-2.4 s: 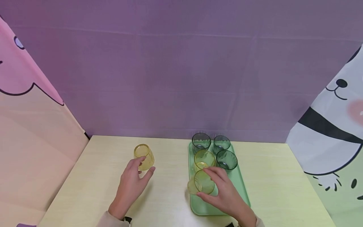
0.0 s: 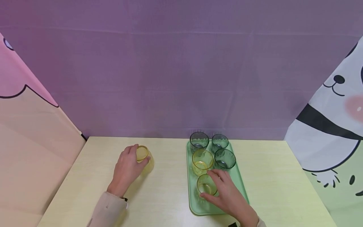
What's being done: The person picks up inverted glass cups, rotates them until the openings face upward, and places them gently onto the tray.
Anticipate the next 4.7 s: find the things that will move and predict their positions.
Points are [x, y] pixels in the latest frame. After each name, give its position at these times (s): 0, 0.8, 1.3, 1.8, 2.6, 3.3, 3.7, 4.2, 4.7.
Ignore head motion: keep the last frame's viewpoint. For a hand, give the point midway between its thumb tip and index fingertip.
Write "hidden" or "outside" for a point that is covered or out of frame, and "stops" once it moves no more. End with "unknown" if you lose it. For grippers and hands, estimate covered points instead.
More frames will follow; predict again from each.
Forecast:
large yellow glass cup: [143, 158] [147, 169] [151, 175] [161, 180] [175, 182] [178, 183] [182, 185] [195, 181] [213, 175]
left hand: [139, 151] [144, 161] [147, 166] [150, 170] [160, 174] [162, 174] [163, 176] [157, 175] [149, 177]
right hand: [198, 182] [197, 180] [195, 180] [194, 180] [189, 180] [187, 181] [191, 183] [198, 179] [211, 172]

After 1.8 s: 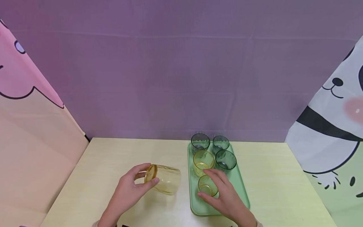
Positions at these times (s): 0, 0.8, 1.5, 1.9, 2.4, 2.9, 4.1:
large yellow glass cup: [163, 179] [177, 182] [180, 182] [184, 184] [196, 181] [214, 174] [234, 178]
left hand: [152, 170] [162, 174] [164, 174] [165, 175] [158, 175] [150, 176] [146, 178]
right hand: [195, 180] [190, 180] [188, 180] [192, 182] [199, 178] [211, 172] [227, 173]

